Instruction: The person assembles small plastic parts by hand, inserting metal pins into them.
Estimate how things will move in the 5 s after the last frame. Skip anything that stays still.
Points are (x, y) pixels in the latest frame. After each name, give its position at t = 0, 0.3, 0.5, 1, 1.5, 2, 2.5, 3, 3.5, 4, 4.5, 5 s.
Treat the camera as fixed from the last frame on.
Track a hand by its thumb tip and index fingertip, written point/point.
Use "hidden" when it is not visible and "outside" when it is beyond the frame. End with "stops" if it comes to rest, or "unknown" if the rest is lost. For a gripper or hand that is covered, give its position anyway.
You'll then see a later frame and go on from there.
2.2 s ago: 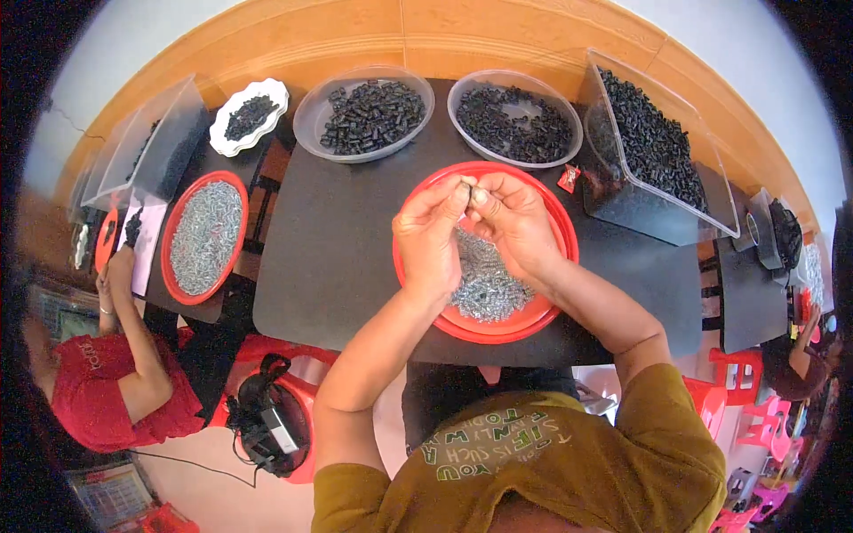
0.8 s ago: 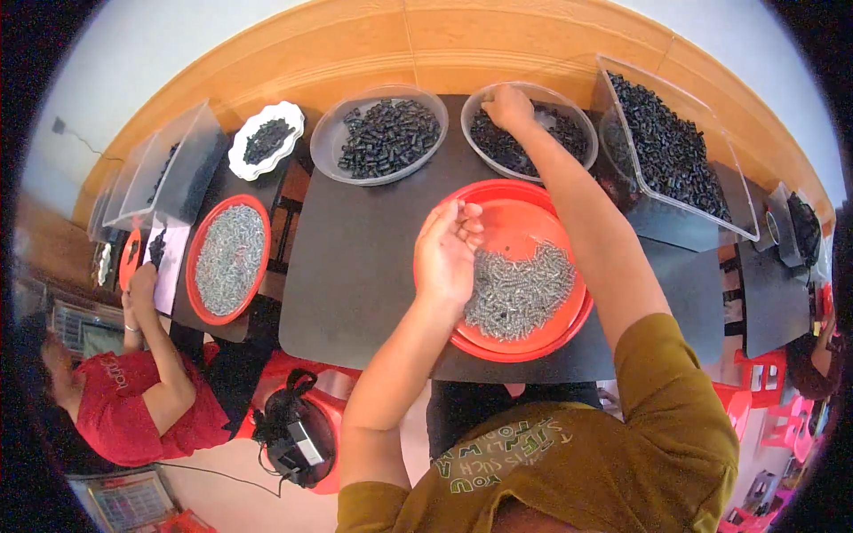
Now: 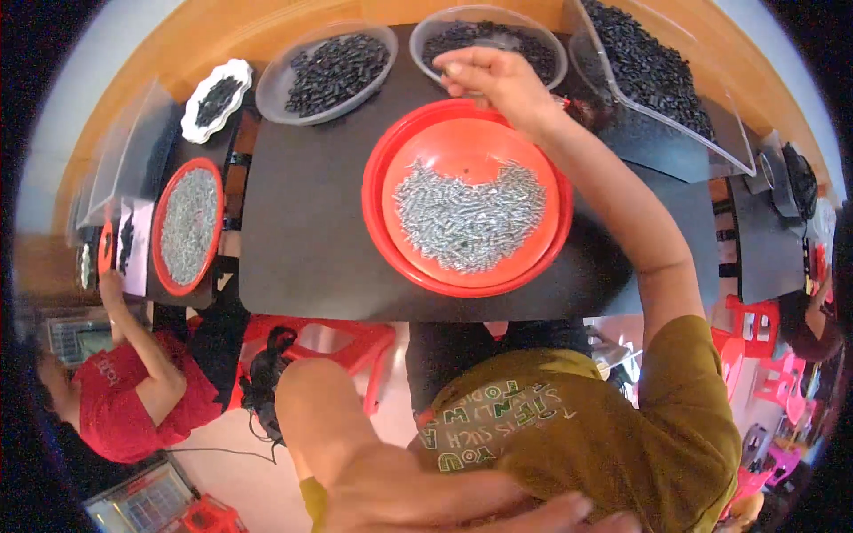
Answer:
small black plastic housing: (444, 72) (499, 164) (520, 206) (513, 228) (466, 361) (486, 350) (511, 335) (420, 280) (441, 232) (474, 228) (496, 249) (496, 258)
small silver metal pin: hidden hidden hidden hidden hidden hidden hidden hidden hidden (500, 201) (501, 230) (503, 248)
left hand: outside (479, 461)/(469, 463) (486, 355)/(507, 358) (426, 469)/(445, 458) (437, 467)/(448, 445) (468, 472)/(472, 442) (517, 353)/(511, 316) (413, 287)/(407, 266) (427, 244)/(429, 223) (462, 242)/(464, 211) (487, 255)/(486, 230) (486, 264)/(489, 245)
right hand: (452, 69)/(439, 64) (519, 167)/(502, 149) (529, 216)/(514, 199) (521, 230)/(508, 222) (475, 367)/(467, 355) (475, 434)/(468, 428) (527, 324)/(506, 323) (484, 206)/(479, 196) (493, 154)/(494, 147) (518, 202)/(509, 193) (518, 228)/(514, 224) (518, 250)/(515, 241)

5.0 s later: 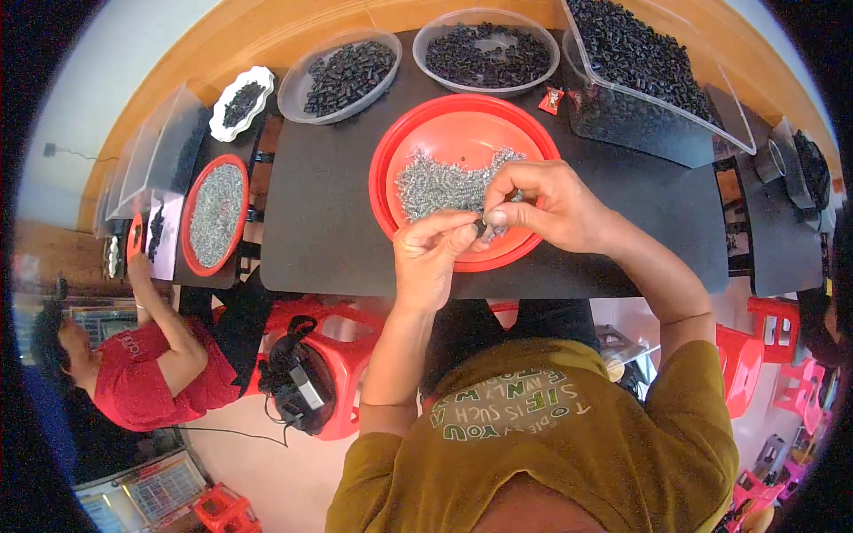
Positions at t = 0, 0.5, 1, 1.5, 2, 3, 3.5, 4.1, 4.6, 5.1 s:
small black plastic housing: (480, 228) (472, 211) (469, 211) (449, 203) (439, 198) (438, 182) (469, 188) (481, 195) (470, 201) (460, 197)
left hand: (471, 233)/(473, 216) (456, 212)/(463, 203) (456, 218)/(454, 205) (433, 210)/(439, 190) (426, 207)/(431, 188) (423, 187)/(431, 174) (454, 194)/(461, 179) (470, 202)/(468, 185) (457, 207)/(468, 194) (449, 208)/(454, 192)
right hand: (497, 218)/(496, 211) (492, 226)/(496, 212) (478, 221)/(491, 207) (474, 69)/(474, 63) (475, 64)/(478, 65) (472, 105)/(467, 106) (493, 193)/(490, 189) (500, 194)/(488, 194) (481, 203)/(481, 190) (468, 211)/(455, 186)

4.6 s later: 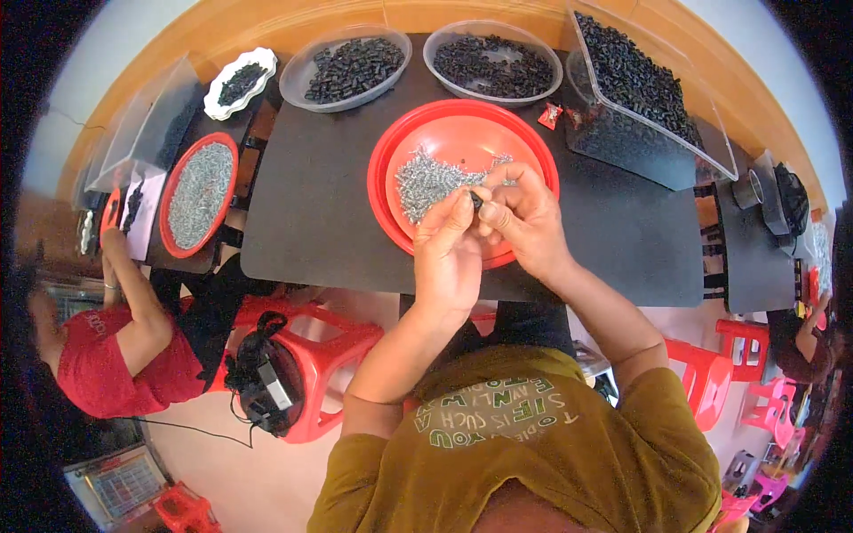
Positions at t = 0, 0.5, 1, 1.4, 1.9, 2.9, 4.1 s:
small black plastic housing: hidden hidden hidden hidden hidden (486, 154) (477, 173)
left hand: (462, 203)/(474, 192) (451, 205)/(457, 190) (331, 67)/(317, 68) (445, 179)/(449, 162) (460, 206)/(466, 187) (444, 176)/(446, 169) (465, 167)/(461, 155)
right hand: (486, 202)/(485, 190) (470, 210)/(460, 184) (476, 158)/(470, 160) (509, 66)/(508, 67) (486, 76)/(493, 73) (492, 162)/(487, 159) (487, 176)/(473, 174)

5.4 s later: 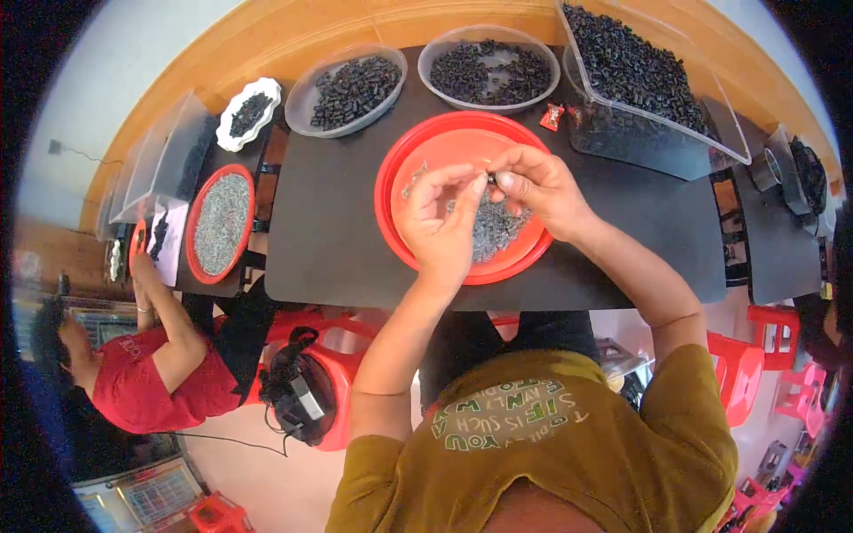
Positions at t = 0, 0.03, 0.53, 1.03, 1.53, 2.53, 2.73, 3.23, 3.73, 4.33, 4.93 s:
small black plastic housing: (492, 179) (492, 179) (493, 182) (469, 191) (428, 192) (465, 199) (476, 196) (469, 200) (487, 206) (503, 213) (498, 217)
small black plastic insert: hidden hidden hidden hidden hidden (479, 186) (480, 199) (493, 201) (500, 211) (510, 220) (504, 223)
left hand: (480, 183)/(467, 169) (482, 183)/(468, 169) (480, 186)/(480, 169) (457, 199)/(468, 183) (415, 198)/(429, 184) (452, 197)/(465, 188) (462, 200)/(473, 191) (459, 206)/(470, 187) (476, 211)/(483, 189) (490, 215)/(492, 194) (489, 224)/(488, 208)
right hand: (501, 178)/(485, 172) (501, 178)/(486, 172) (501, 180)/(493, 175) (481, 194)/(475, 182) (468, 92)/(469, 89) (486, 188)/(477, 181) (490, 201)/(482, 194) (503, 197)/(495, 197) (513, 212)/(504, 204) (518, 227)/(517, 215) (510, 226)/(509, 219)

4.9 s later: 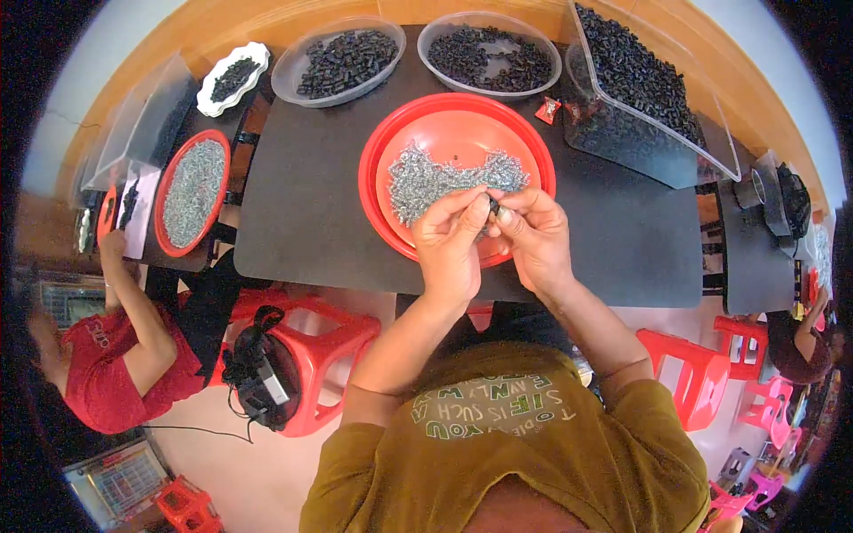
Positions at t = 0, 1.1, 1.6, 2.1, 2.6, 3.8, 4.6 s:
small black plastic housing: (492, 204) (483, 212) (461, 198) hidden hidden hidden hidden
small black plastic insert: (497, 211) (486, 218) (464, 203) hidden hidden hidden hidden
small black plastic housing: hidden hidden hidden hidden hidden (494, 171) (502, 154)
left hand: (482, 210)/(483, 193) (473, 215)/(473, 200) (447, 205)/(439, 191) (336, 52)/(331, 44) (393, 138)/(399, 131) (451, 184)/(451, 167) (474, 174)/(475, 168)
right hand: (503, 214)/(502, 207) (491, 215)/(490, 212) (466, 212)/(452, 184) (563, 495)/(540, 494) (382, 141)/(377, 121) (497, 180)/(500, 171) (511, 155)/(506, 153)

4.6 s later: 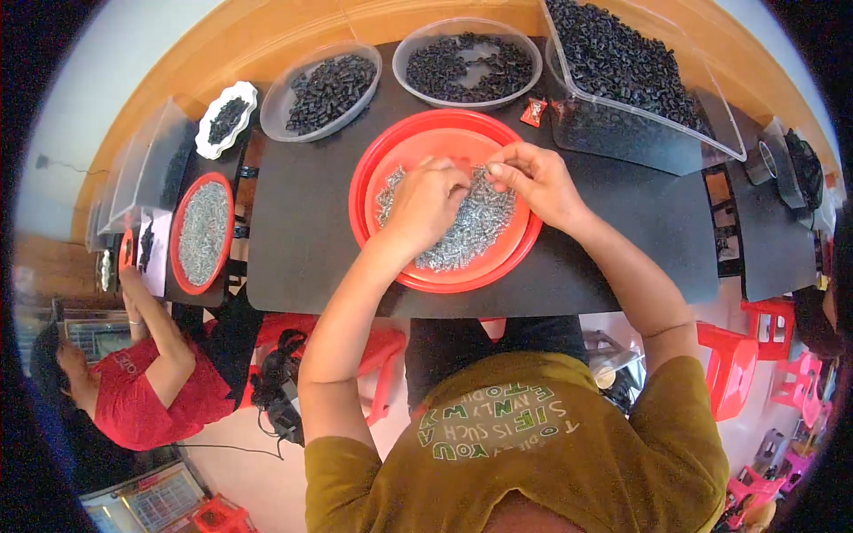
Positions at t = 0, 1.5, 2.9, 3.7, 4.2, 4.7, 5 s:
small black plastic housing: (488, 168) (445, 175) (440, 205) (434, 207) (456, 222) (468, 238) (471, 240)
small black plastic insert: hidden hidden hidden (468, 204) (474, 247) stops
left hand: (461, 192)/(463, 185) (410, 185)/(410, 177) (446, 217)/(438, 190) (424, 218)/(429, 208) (440, 227)/(446, 219) (451, 234)/(462, 230) (453, 235)/(465, 230)
right hand: (496, 168)/(492, 166) (451, 162)/(444, 176) (449, 192)/(457, 214) (480, 196)/(467, 198) (480, 256)/(481, 243) (481, 253)/(486, 244) (482, 254)/(488, 248)

